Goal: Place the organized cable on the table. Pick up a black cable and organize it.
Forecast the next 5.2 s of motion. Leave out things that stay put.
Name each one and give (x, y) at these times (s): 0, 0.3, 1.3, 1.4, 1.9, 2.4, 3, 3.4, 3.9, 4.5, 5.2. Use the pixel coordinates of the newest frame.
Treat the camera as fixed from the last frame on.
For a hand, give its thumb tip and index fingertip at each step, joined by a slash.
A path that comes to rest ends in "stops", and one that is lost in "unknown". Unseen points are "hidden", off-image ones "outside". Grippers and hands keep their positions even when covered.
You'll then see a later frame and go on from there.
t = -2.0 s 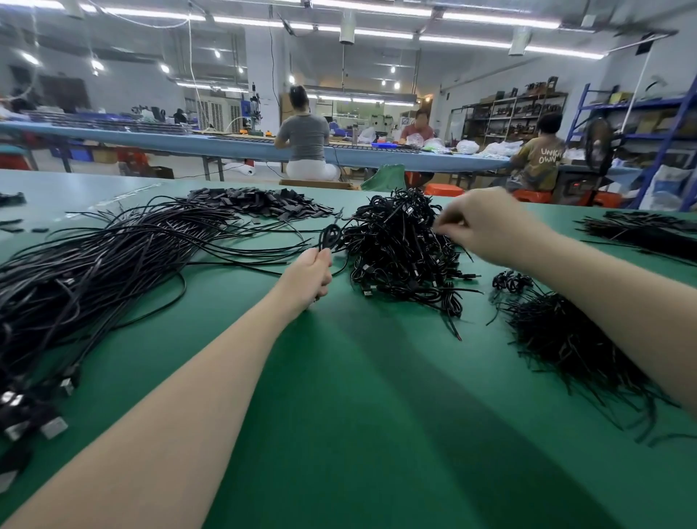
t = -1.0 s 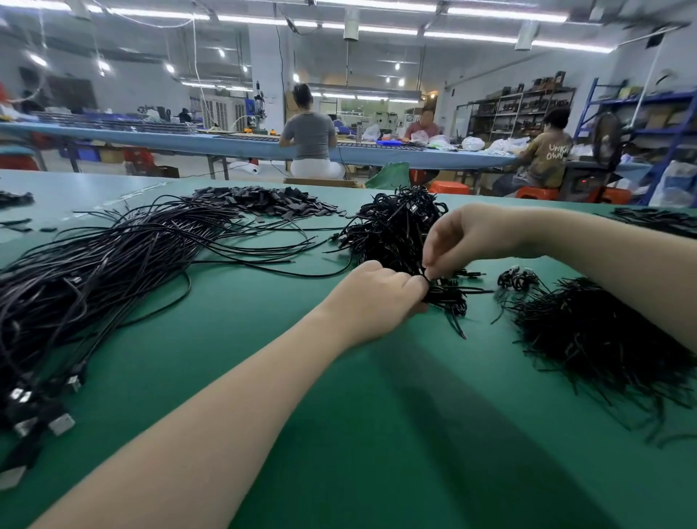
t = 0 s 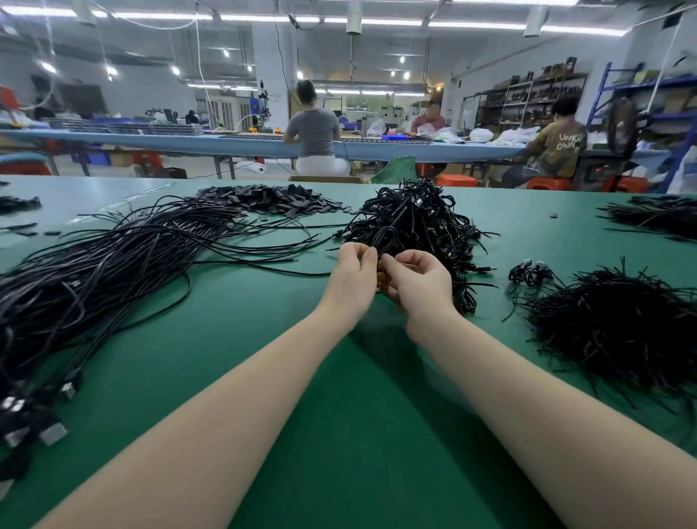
black USB cable: (381, 249) (375, 250) (359, 253) (368, 251) (363, 251) (362, 249) (361, 254) (364, 253) (375, 240) (364, 263) (367, 247)
black twist tie: (379, 257) (368, 258) (368, 258) (374, 252) (369, 254) (369, 249) (367, 247) (373, 252) (380, 242) (367, 244) (371, 243)
left hand: (370, 245)/(372, 252) (363, 244)/(366, 256) (348, 236)/(353, 243) (355, 254)/(369, 241) (365, 245)/(365, 240) (363, 241)/(365, 235) (364, 241)/(366, 238) (366, 250)/(371, 258) (374, 250)/(376, 241) (364, 243)/(367, 249) (368, 236)/(373, 238)
right hand: (382, 257)/(394, 258) (367, 258)/(365, 267) (375, 259)/(378, 266) (378, 254)/(379, 261) (370, 256)/(369, 262) (368, 256)/(366, 254) (369, 251)/(371, 250) (391, 253)/(391, 254) (388, 242)/(384, 243) (375, 250)/(367, 240) (374, 243)/(377, 244)

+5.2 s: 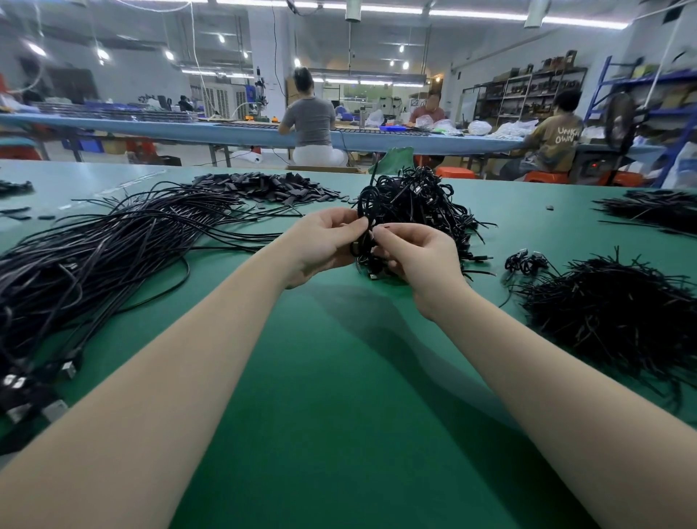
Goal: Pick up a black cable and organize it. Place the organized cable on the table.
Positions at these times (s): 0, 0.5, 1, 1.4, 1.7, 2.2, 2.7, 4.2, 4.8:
black USB cable: (366, 232) (366, 251) (357, 269) (359, 282) (364, 284) (359, 282) (393, 222) hidden hidden
black USB cable: hidden hidden hidden hidden hidden hidden hidden (41, 215) (329, 265)
black twist tie: (370, 229) (369, 246) hidden hidden hidden hidden hidden hidden hidden
left hand: (367, 222)/(372, 224) (375, 223)/(373, 248) (373, 258)/(373, 268) (377, 263)/(378, 278) (373, 263)/(380, 278) (368, 259)/(378, 272) (375, 250)/(362, 226) (82, 79)/(75, 90) (402, 202)/(388, 221)
right hand: (373, 228)/(377, 229) (380, 246)/(372, 241) (371, 259)/(379, 250) (371, 267)/(382, 258) (372, 271)/(382, 263) (363, 268)/(373, 255) (394, 208)/(394, 219) (354, 289)/(348, 289) (399, 207)/(401, 211)

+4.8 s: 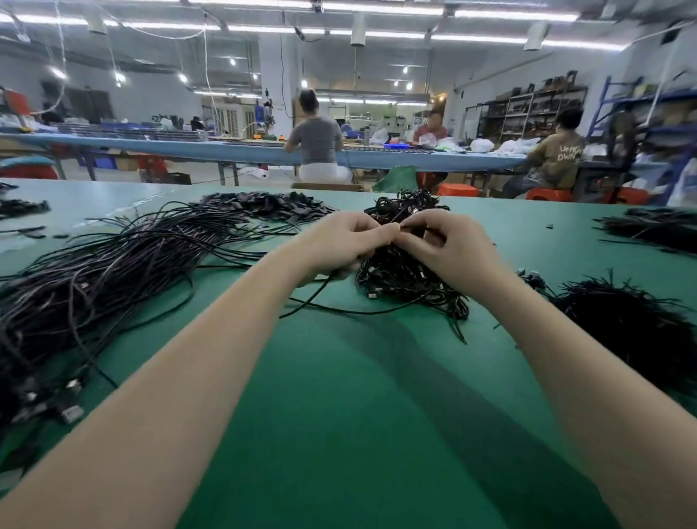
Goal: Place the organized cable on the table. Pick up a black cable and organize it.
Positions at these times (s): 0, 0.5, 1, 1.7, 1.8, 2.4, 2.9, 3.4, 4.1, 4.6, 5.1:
black USB cable: (327, 286) (372, 261) (378, 241) (430, 322) (433, 301) (341, 262) (334, 267) (350, 249) (369, 280) (393, 261) (376, 281)
left hand: (397, 226)/(384, 244) (347, 261)/(359, 261) (358, 202)/(379, 270) (336, 133)/(333, 159) (357, 201)/(376, 249) (375, 225)/(390, 281) (372, 237)/(381, 288) (356, 204)/(358, 217) (381, 250)/(390, 269) (372, 257)/(382, 241) (367, 291)/(358, 281)
right hand: (394, 231)/(396, 234) (393, 254)/(397, 230) (388, 217)/(382, 234) (361, 246)/(378, 278) (386, 205)/(397, 234) (391, 199)/(404, 233) (389, 225)/(401, 255) (366, 269)/(351, 269) (352, 289)/(371, 301) (397, 281)/(397, 298) (382, 286)/(388, 293)

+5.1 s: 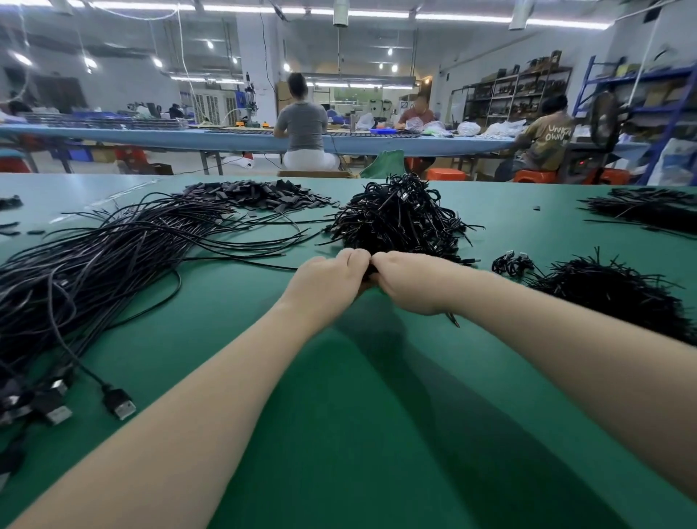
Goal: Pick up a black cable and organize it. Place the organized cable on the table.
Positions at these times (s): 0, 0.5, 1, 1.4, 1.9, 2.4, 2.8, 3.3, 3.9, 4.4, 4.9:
black USB cable: (368, 268) (331, 246) (333, 247) (336, 249) (336, 248) (333, 247) (339, 250) (370, 267) (354, 253) (360, 257) (356, 273)
black twist tie: (491, 303) (491, 303) (482, 305) (485, 305) (484, 280) (350, 251) (333, 262) (364, 262) (360, 258) (361, 273) (368, 267)
left hand: (359, 278)/(349, 269) (336, 253)/(327, 277) (338, 263)/(335, 279) (340, 259)/(334, 283) (341, 259)/(335, 283) (340, 259)/(333, 278) (348, 262)/(334, 277) (371, 268)/(358, 262) (356, 251)/(349, 249) (358, 257)/(359, 256) (370, 259)/(370, 281)
right hand: (374, 272)/(380, 279) (487, 306)/(483, 294) (489, 308)/(487, 302) (488, 306)/(489, 303) (463, 269)/(467, 276) (360, 249)/(355, 247) (347, 258)/(342, 255) (362, 245)/(367, 247) (359, 258)/(354, 263) (361, 268)/(358, 277) (383, 267)/(382, 266)

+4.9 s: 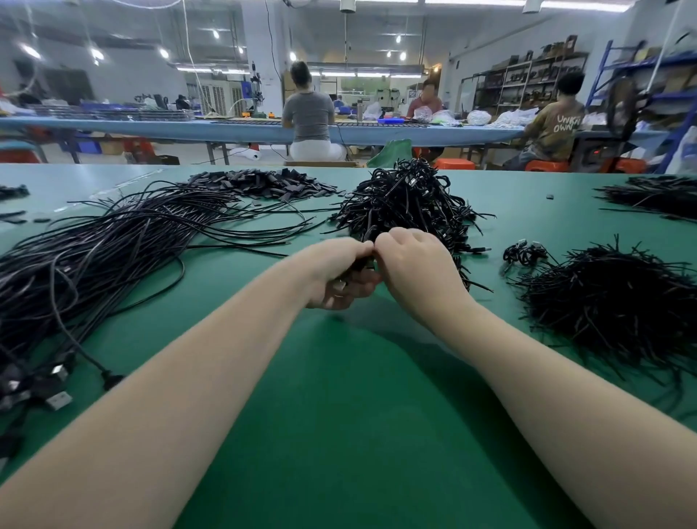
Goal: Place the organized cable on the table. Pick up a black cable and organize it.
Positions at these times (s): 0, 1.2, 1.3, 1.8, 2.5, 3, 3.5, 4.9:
black USB cable: (362, 260) (361, 246) (362, 245) (368, 244) (358, 241) (353, 167) hidden hidden
left hand: (376, 246)/(375, 268) (359, 244)/(375, 233) (355, 261)/(368, 243) (361, 234)/(358, 225) (368, 245)/(367, 256) (356, 156)/(360, 177) (311, 233)/(287, 222) (271, 55)/(266, 77)
right hand: (389, 254)/(389, 253) (377, 248)/(375, 246) (379, 247)/(373, 246) (384, 239)/(385, 241) (376, 247)/(373, 249) (348, 286)/(346, 262) (351, 287)/(345, 283) (359, 277)/(356, 247)

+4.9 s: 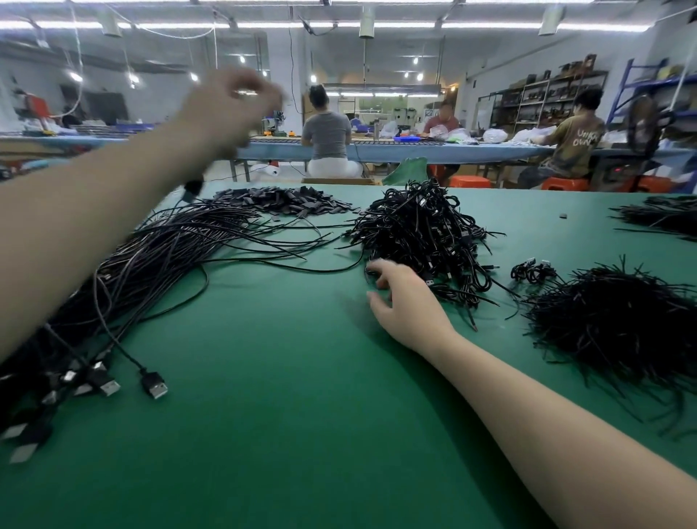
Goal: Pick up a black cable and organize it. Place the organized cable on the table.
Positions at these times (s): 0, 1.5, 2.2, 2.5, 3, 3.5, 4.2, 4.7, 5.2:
black USB cable: (196, 183) (366, 230) (359, 225) (331, 217) (328, 200) (357, 225) (375, 262) (383, 260) (389, 255)
left hand: (296, 96)/(290, 113) (371, 177)/(397, 198) (361, 189)/(377, 216) (335, 137)/(336, 154) (320, 134)/(347, 137) (364, 187)/(387, 208) (388, 228)/(393, 240) (390, 232)/(403, 243) (399, 236)/(414, 248)
right hand: (370, 291)/(368, 262) (368, 246)/(357, 260) (375, 228)/(378, 231) (370, 253)/(381, 266) (351, 270)/(361, 278) (371, 235)/(376, 234) (384, 254)/(379, 263) (368, 262)/(365, 277) (383, 258)/(383, 276)

